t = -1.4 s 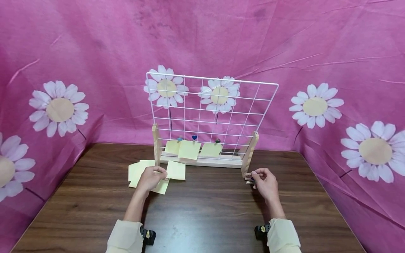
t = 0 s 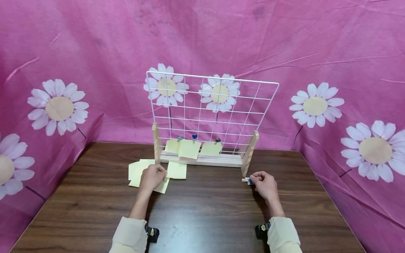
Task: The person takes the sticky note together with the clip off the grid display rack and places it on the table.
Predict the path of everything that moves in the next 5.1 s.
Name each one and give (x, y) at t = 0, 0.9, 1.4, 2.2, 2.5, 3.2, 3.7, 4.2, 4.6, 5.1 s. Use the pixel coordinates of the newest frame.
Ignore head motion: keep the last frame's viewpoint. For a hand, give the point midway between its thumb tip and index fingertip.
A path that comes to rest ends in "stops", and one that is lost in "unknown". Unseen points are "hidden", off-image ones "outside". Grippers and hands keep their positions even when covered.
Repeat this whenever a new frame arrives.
left hand: (168, 175) (178, 169) (189, 163) (203, 155) (203, 155) (206, 153) (207, 153) (207, 153) stops
right hand: (258, 178) (251, 170) (240, 162) (228, 147) (226, 145) (222, 141) (220, 139) stops

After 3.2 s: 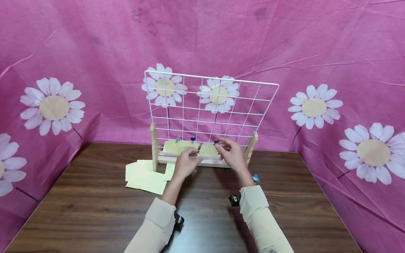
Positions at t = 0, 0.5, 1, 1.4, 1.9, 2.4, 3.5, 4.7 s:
yellow sticky note: (209, 150) (209, 150) (210, 151) (210, 152) (210, 154) (208, 154) (196, 157) (185, 165)
wooden clip with dark green decoration: (216, 141) (217, 141) (216, 142) (217, 143) (217, 144) (220, 145) (224, 151) (235, 162)
left hand: (205, 154) (206, 155) (205, 154) (204, 155) (204, 157) (202, 158) (189, 161) (178, 169)
right hand: (221, 142) (219, 140) (219, 141) (220, 140) (222, 139) (226, 141) (232, 148) (242, 160)

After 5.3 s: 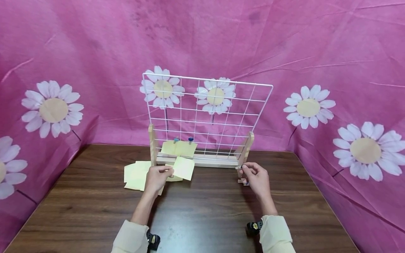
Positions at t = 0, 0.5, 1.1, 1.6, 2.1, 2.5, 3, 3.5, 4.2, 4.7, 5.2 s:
yellow sticky note: (184, 168) (184, 170) (186, 172) (186, 173) stops
wooden clip with dark green decoration: (239, 168) (242, 171) (244, 172) (244, 175) (243, 179) (242, 179) (242, 179) (242, 179) hidden hidden hidden
left hand: (176, 171) (177, 175) (179, 178) (180, 179) (180, 181) (180, 181) (181, 181) (180, 181) (179, 166) (180, 159) (181, 156)
right hand: (248, 167) (251, 170) (253, 174) (253, 176) (252, 180) (251, 181) (252, 180) (252, 175) (238, 167) (225, 159) (213, 152)

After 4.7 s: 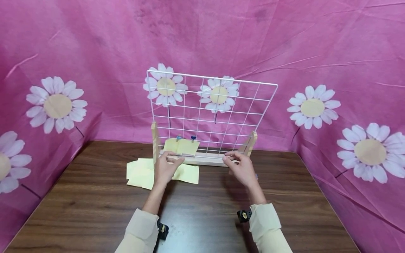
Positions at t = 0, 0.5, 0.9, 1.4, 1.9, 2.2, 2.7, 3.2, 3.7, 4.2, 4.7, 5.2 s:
yellow sticky note: (188, 148) (188, 148) (188, 148) (188, 148) (184, 147) (186, 147) (186, 148) (186, 149) (187, 151) (189, 153) (191, 155) (194, 158)
wooden clip with dark blue heart: (193, 138) (193, 138) (193, 138) (193, 138) (194, 138) (194, 138) (194, 140) (195, 140) (197, 141) (205, 145) (215, 152) (224, 156)
right hand: (228, 158) (216, 151) (206, 145) (197, 138) (190, 139) (194, 138) (196, 138) (196, 139) (199, 138) (209, 143) (222, 150) (231, 155)

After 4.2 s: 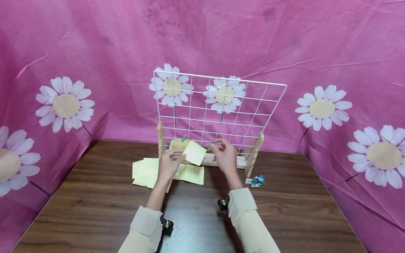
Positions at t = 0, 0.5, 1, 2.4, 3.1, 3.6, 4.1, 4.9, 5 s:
yellow sticky note: (194, 153) (197, 156) (199, 159) (207, 169) (209, 173) (211, 176) stops
wooden clip with dark blue heart: (211, 146) (221, 152) (230, 157) (245, 170) (251, 174) (251, 179) stops
left hand: (188, 155) (188, 157) (191, 161) (200, 175) (201, 178) stops
right hand: (215, 144) (228, 151) (237, 157) (254, 171) (259, 176) (259, 181) (258, 182) (253, 177) (252, 176)

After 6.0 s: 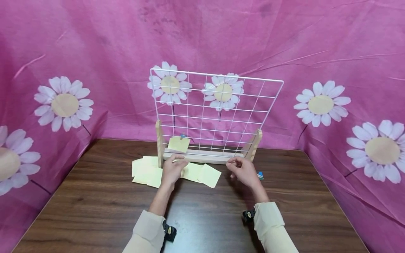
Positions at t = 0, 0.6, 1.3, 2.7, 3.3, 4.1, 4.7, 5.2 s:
wooden clip with light blue decoration: (183, 136) (183, 136) (183, 136) (184, 136) (184, 138) (189, 139) (201, 141) (206, 144)
left hand: (189, 161) (178, 151) (177, 150) (178, 148) (175, 146) (174, 152) (176, 154) (178, 154)
right hand: (232, 165) (214, 152) (194, 142) (186, 138) (185, 138) (192, 136) (205, 141) (211, 144)

